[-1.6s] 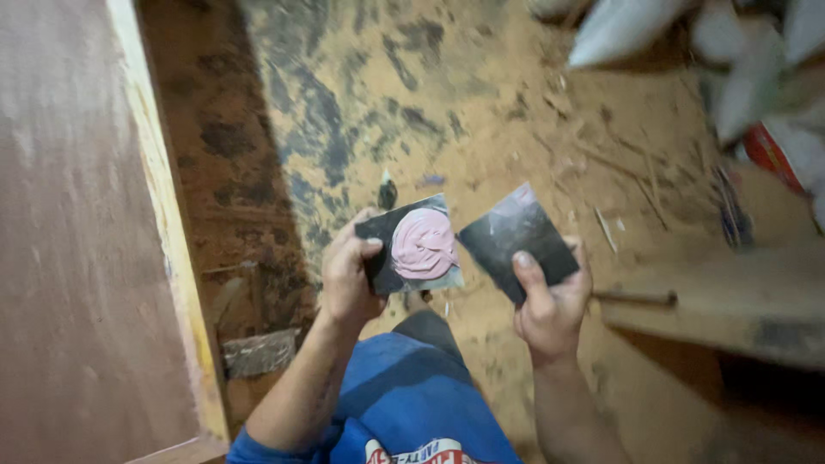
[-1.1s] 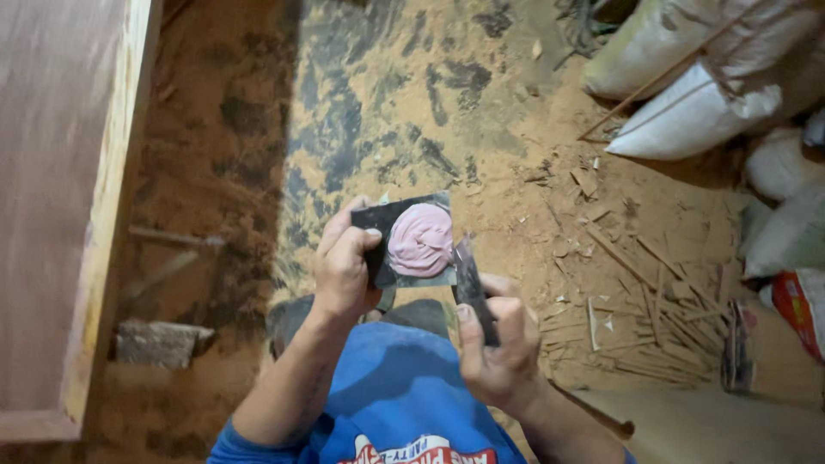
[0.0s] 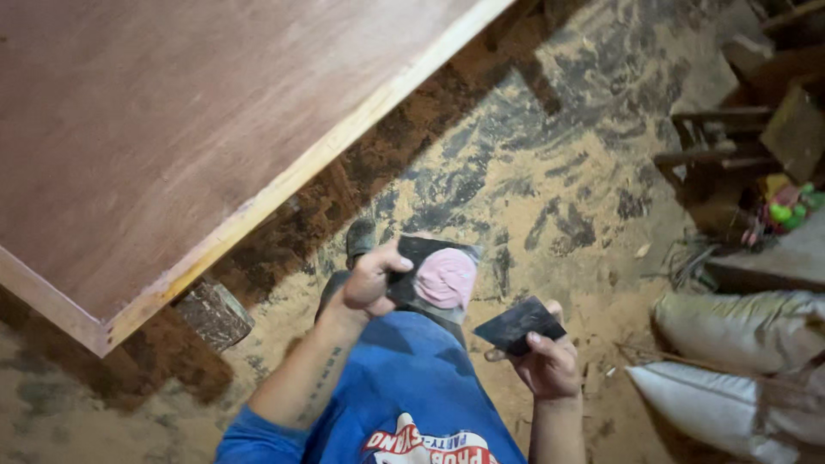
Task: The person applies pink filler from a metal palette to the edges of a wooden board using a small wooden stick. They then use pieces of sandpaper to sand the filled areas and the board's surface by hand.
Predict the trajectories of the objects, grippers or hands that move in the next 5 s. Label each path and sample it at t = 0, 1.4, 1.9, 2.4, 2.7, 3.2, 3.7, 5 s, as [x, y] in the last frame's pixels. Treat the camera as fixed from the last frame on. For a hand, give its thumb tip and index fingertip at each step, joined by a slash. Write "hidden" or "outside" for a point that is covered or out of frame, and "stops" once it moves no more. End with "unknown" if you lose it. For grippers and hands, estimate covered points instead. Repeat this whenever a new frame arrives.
metal palette with pink filler: [436, 277] [392, 126] [224, 100] [238, 93] [244, 87] [236, 92] [228, 91] [259, 264]
flat metal scraper blade: [520, 326] [420, 119] [329, 159] [272, 162] [270, 171] [300, 147] [335, 123] [386, 69]
left hand: [403, 260]/[437, 240] [374, 128]/[379, 121] [197, 101]/[206, 97] [214, 87]/[223, 94] [217, 85]/[224, 94] [215, 94]/[221, 95] [201, 95]/[211, 80] [236, 278]/[250, 260]
right hand: [534, 338]/[542, 309] [427, 125]/[423, 120] [335, 163]/[330, 157] [265, 189]/[258, 172] [260, 196]/[256, 181] [291, 171]/[291, 164] [329, 145]/[325, 137] [380, 82]/[383, 83]

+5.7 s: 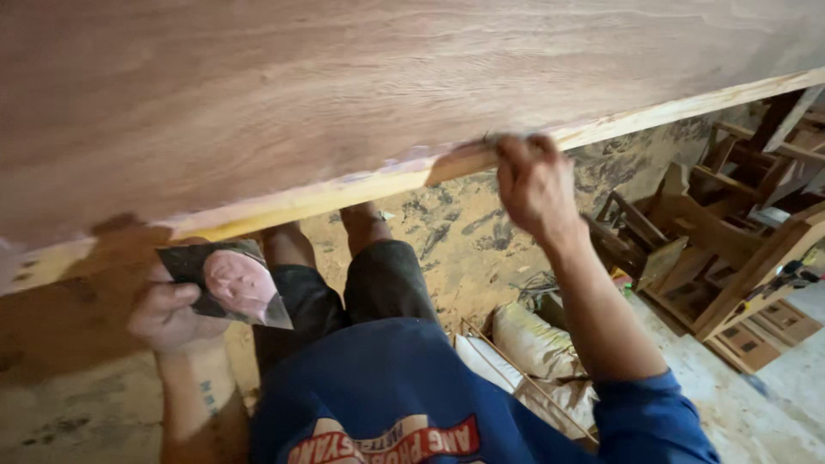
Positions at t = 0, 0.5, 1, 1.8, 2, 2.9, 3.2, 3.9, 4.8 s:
metal palette with pink filler: [224, 281] [179, 314] [141, 328] [234, 270] [331, 237] [444, 184] [446, 151] [488, 94] [505, 79]
flat metal scraper blade: [507, 142] [437, 148] [399, 167] [550, 213] [603, 162] [658, 104] [669, 103] [626, 114] [651, 103]
left hand: [178, 295]/[208, 260] [128, 324]/[156, 276] [83, 339]/[102, 275] [199, 294]/[221, 261] [304, 256]/[326, 235] [423, 188]/[436, 158] [419, 161]/[435, 128] [459, 97]/[487, 60] [472, 83]/[497, 51]
right hand: [502, 153]/[491, 144] [435, 163]/[430, 157] [396, 177]/[385, 167] [544, 214]/[537, 204] [593, 175]/[590, 158] [636, 125]/[629, 114] [649, 120]/[645, 106] [608, 124]/[603, 104] [627, 124]/[625, 105]

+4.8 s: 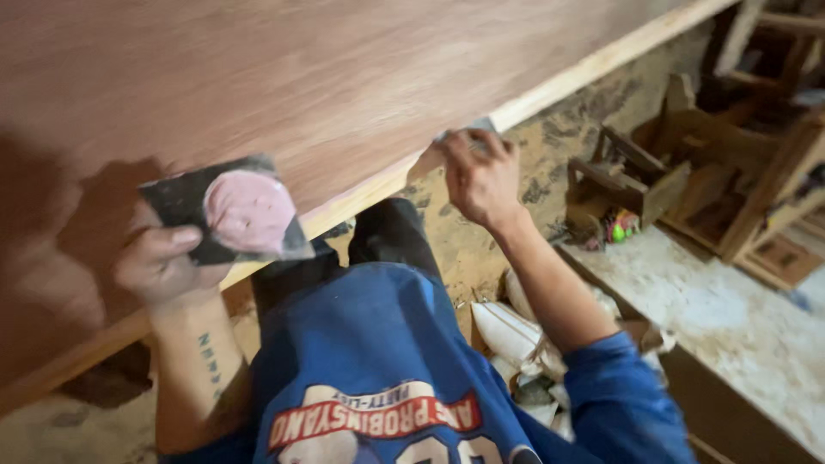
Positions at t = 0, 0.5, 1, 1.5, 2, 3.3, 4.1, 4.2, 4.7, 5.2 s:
metal palette with pink filler: [229, 210] [391, 156] [475, 115] [489, 99] [514, 77] [505, 5] [495, 80] [499, 86] [475, 115] [474, 117]
flat metal scraper blade: [468, 137] [551, 97] [550, 105] [534, 104] [637, 95] [592, 76] [645, 39] [652, 47] [690, 28] [705, 10]
left hand: [180, 238]/[209, 190] [355, 177]/[371, 131] [451, 137]/[450, 82] [467, 120]/[463, 62] [491, 86]/[499, 46] outside [469, 59]/[474, 45] [474, 71]/[479, 60] [450, 106]/[461, 95] [450, 109]/[458, 97]
right hand: [450, 163]/[442, 145] [531, 129]/[527, 109] [529, 136]/[529, 106] [510, 146]/[508, 114] [617, 133]/[622, 109] [570, 99]/[566, 76] [624, 66]/[616, 50] [632, 64]/[626, 49] [669, 47]/[658, 34] [681, 27]/[672, 18]

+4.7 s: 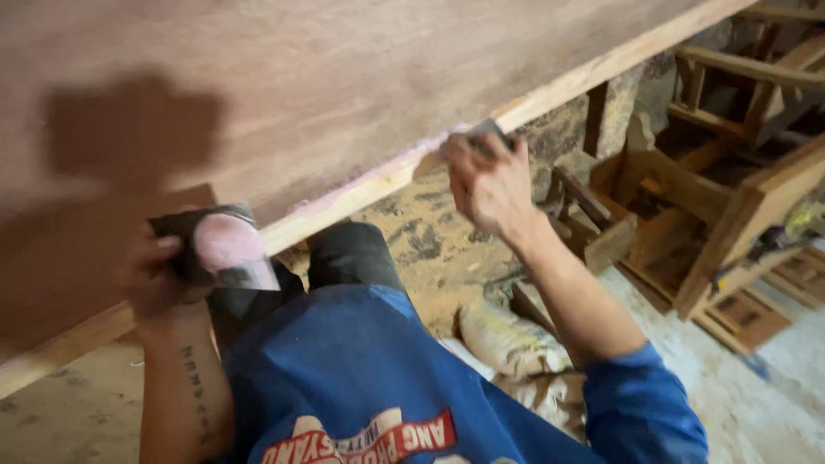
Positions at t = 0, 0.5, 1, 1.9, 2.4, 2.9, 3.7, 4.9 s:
metal palette with pink filler: [217, 246] [211, 250] [172, 293] [117, 331] [116, 328] [171, 260] [316, 203] [274, 260]
flat metal scraper blade: [481, 139] [491, 122] [436, 128] [331, 199] [318, 249] [502, 134] [583, 66] [500, 128]
left hand: [162, 247]/[194, 224] [157, 253]/[189, 228] [117, 302]/[152, 276] [61, 344]/[66, 315] [61, 342]/[83, 323] [140, 281]/[166, 260] [304, 214]/[323, 196] [244, 280]/[263, 255]
right hand: [459, 161]/[448, 144] [465, 140]/[456, 128] [424, 152]/[411, 141] [330, 211]/[324, 203] [319, 261]/[323, 249] [483, 156]/[481, 132] [561, 95]/[555, 75] [504, 124]/[495, 109]

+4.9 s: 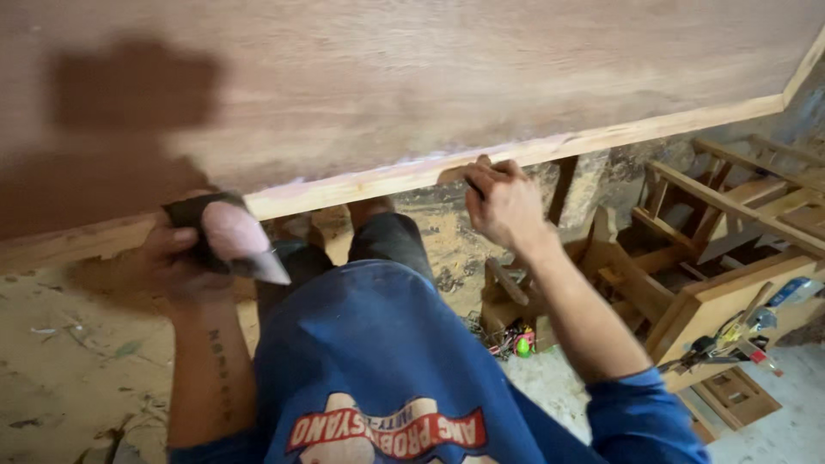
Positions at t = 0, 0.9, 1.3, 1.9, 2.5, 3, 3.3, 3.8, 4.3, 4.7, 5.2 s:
metal palette with pink filler: [224, 235] [163, 272] [128, 286] [108, 290] [151, 267] [302, 207] [445, 196] [473, 173] [491, 123] [518, 81] [574, 84]
flat metal scraper blade: [477, 179] [380, 171] [344, 197] [314, 223] [416, 176] [568, 201] [606, 146] [622, 135] [639, 149] [617, 137] [652, 136]
left hand: [185, 244]/[215, 226] [116, 283]/[121, 238] [82, 297]/[91, 263] [64, 305]/[97, 294] [104, 280]/[135, 261] [280, 222]/[301, 201] [425, 197]/[441, 181] [462, 165]/[478, 150] [473, 104]/[494, 88] [491, 79]/[512, 66] [549, 88]/[568, 56]
right hand: [481, 176]/[477, 161] [378, 202]/[356, 177] [337, 210]/[320, 187] [315, 243]/[316, 223] [401, 196]/[405, 188] [554, 208]/[556, 188] [576, 170]/[586, 141] [600, 162]/[606, 137] [613, 159]/[613, 138] [589, 163]/[592, 137] [632, 155]/[633, 129]

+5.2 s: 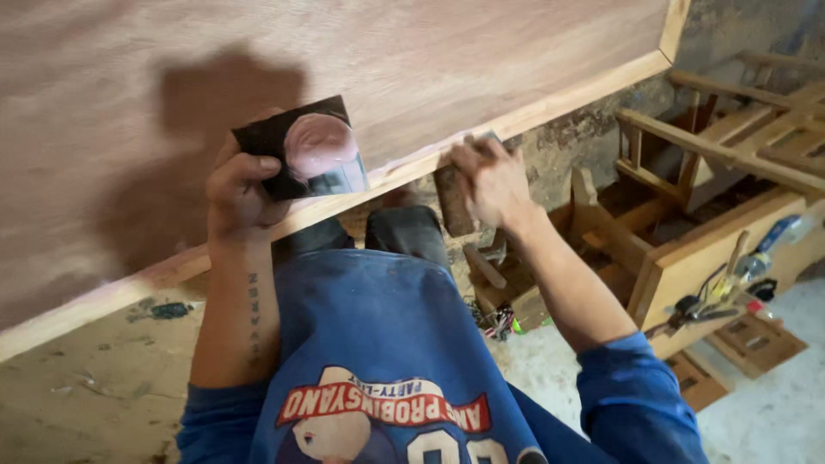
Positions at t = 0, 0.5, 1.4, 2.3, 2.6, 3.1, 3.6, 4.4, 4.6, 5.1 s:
metal palette with pink filler: [303, 150] [419, 148] [603, 111] [423, 73] [417, 90] [456, 134] [488, 145] [501, 135] [503, 140] [426, 171]
flat metal scraper blade: [478, 148] [524, 135] [636, 144] [542, 106] [565, 103] [598, 88] [636, 74] [671, 56] [663, 51] [609, 93]
left hand: [264, 167]/[289, 122] [392, 154]/[416, 113] [587, 134]/[592, 113] [395, 79]/[399, 55] [384, 102]/[386, 77] [427, 141]/[437, 114] [466, 150]/[474, 117] [481, 148]/[489, 117] [481, 152]/[491, 121] [401, 186]/[401, 155]
right hand: [463, 172]/[456, 144] [492, 161]/[494, 126] [627, 175]/[629, 150] [524, 127]/[516, 107] [544, 124]/[534, 106] [580, 104]/[570, 90] [620, 91]/[612, 68] [659, 77]/[652, 54] [644, 71]/[639, 53] [615, 100]/[602, 91]

